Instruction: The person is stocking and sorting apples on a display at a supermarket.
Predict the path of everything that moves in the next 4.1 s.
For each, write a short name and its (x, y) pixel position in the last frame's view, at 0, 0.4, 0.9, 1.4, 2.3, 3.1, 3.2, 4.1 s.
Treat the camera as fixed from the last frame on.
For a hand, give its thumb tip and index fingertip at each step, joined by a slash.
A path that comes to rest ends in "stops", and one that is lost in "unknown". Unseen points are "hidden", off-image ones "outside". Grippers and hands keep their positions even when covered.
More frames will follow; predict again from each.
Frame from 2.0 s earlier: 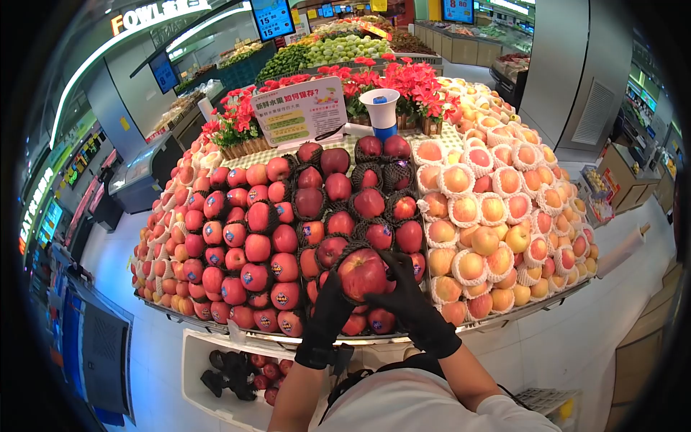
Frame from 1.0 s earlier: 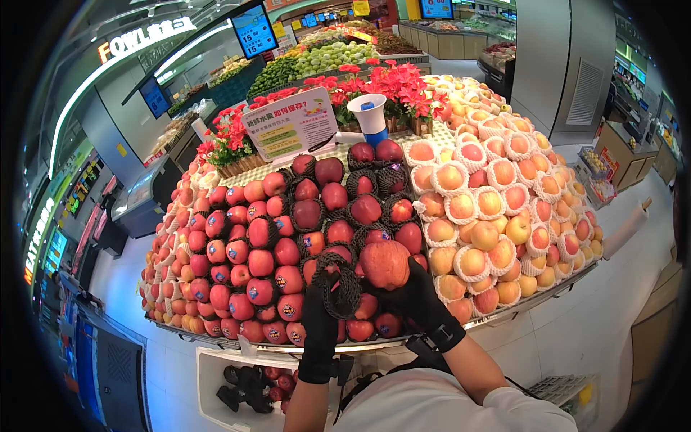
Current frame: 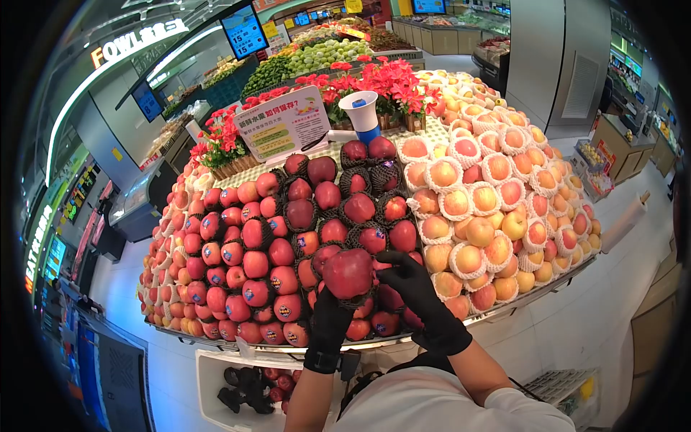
large red apple: (348, 273) (337, 272) (360, 275) (363, 274) (379, 267) (405, 264) (409, 266) (366, 326)
black foam net sleeve: (352, 298) (346, 299) (337, 259) (341, 257) (351, 280) (372, 260) (375, 263) (344, 322)
left hand: (361, 295)/(346, 276) (364, 299)/(336, 270) (344, 284)/(336, 267) (340, 282)/(340, 266) (342, 275)/(347, 263) (366, 274)/(372, 264) (374, 277)/(377, 265) (341, 334)/(347, 328)
right hand: (383, 275)/(382, 257) (380, 281)/(378, 267) (361, 304)/(370, 258) (363, 301)/(376, 250) (402, 249)/(373, 267) (419, 276)/(406, 245) (420, 286)/(411, 242) (378, 347)/(364, 301)

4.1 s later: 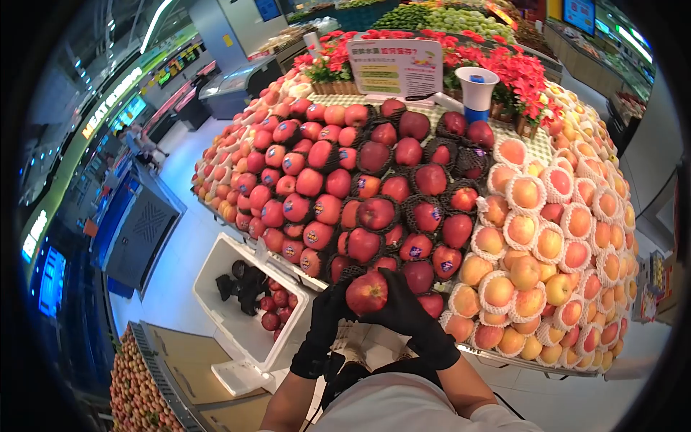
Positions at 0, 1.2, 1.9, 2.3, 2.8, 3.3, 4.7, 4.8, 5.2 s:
large red apple: (367, 293) (253, 329) (246, 318) (251, 300) (241, 290) (242, 294) (260, 319) (260, 319) (255, 315)
black foam net sleeve: (351, 278) (232, 346) (223, 357) (223, 349) (228, 340) (225, 340) (214, 347) (213, 346) (214, 338)
left hand: (340, 287)/(351, 284) (209, 349)/(216, 341) (201, 359)/(205, 351) (204, 346)/(209, 339) (209, 335)/(217, 331) (206, 336)/(213, 333) (196, 343)/(204, 341) (196, 342)/(203, 340) (196, 333)/(204, 332)
right hand: (362, 318)/(379, 269) (241, 348)/(252, 312) (234, 334)/(245, 302) (240, 314)/(248, 286) (233, 299)/(235, 281) (238, 304)/(236, 278) (259, 319)/(250, 308) (259, 319)/(251, 308) (252, 312)/(250, 306)

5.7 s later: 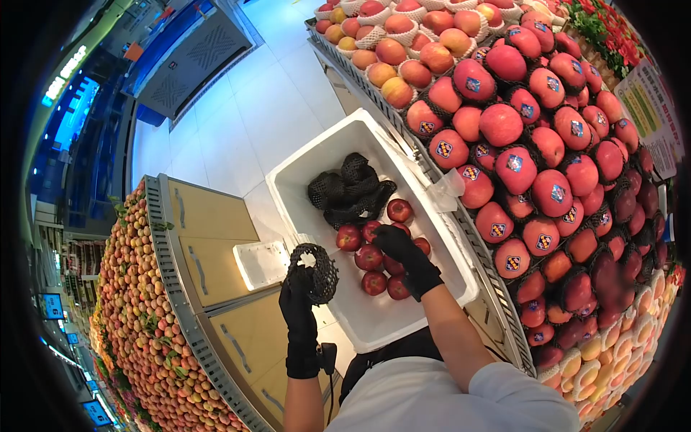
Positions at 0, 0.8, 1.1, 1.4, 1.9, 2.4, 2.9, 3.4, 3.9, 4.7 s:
black foam net sleeve: (312, 272) (310, 189) (313, 177) stops
left hand: (295, 277)/(303, 267) (301, 186)/(297, 184) (295, 186)/(278, 185) (290, 201)/(280, 193) (288, 270)/(292, 257) (272, 316)/(274, 316) (285, 325)/(289, 313) (329, 322)/(333, 312) (412, 348)/(415, 338) (515, 374)/(516, 363)
right hand: (373, 238)/(372, 234) (418, 268)/(414, 252) (428, 265)/(425, 252) (431, 271)/(427, 255) (426, 298)/(425, 278) (414, 328)/(420, 312) (431, 363)/(439, 354) (468, 383)/(472, 379) (515, 391)/(517, 385) (561, 392)/(560, 393)

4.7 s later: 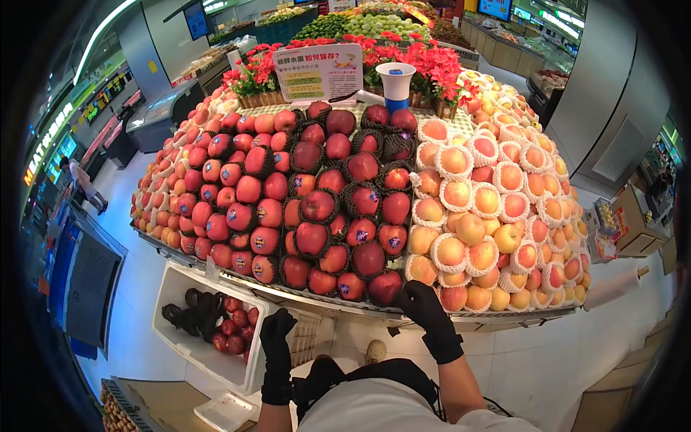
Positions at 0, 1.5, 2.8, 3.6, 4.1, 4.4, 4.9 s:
dark red apple in black net: (317, 205) (317, 205) (323, 204) (312, 192) (304, 184) (338, 209) (359, 225)
left hand: (285, 320)/(285, 315) (289, 242)/(274, 221) (330, 218)/(319, 190) (322, 206)/(306, 176) (318, 204)/(299, 169) (346, 236)/(334, 189) (356, 246)/(344, 207)
right hand: (398, 294)/(404, 296) (350, 245)/(355, 215) (349, 244)/(352, 221) (349, 252)/(353, 228) (349, 236)/(354, 220) (346, 213)/(355, 198) (365, 228)/(373, 213)

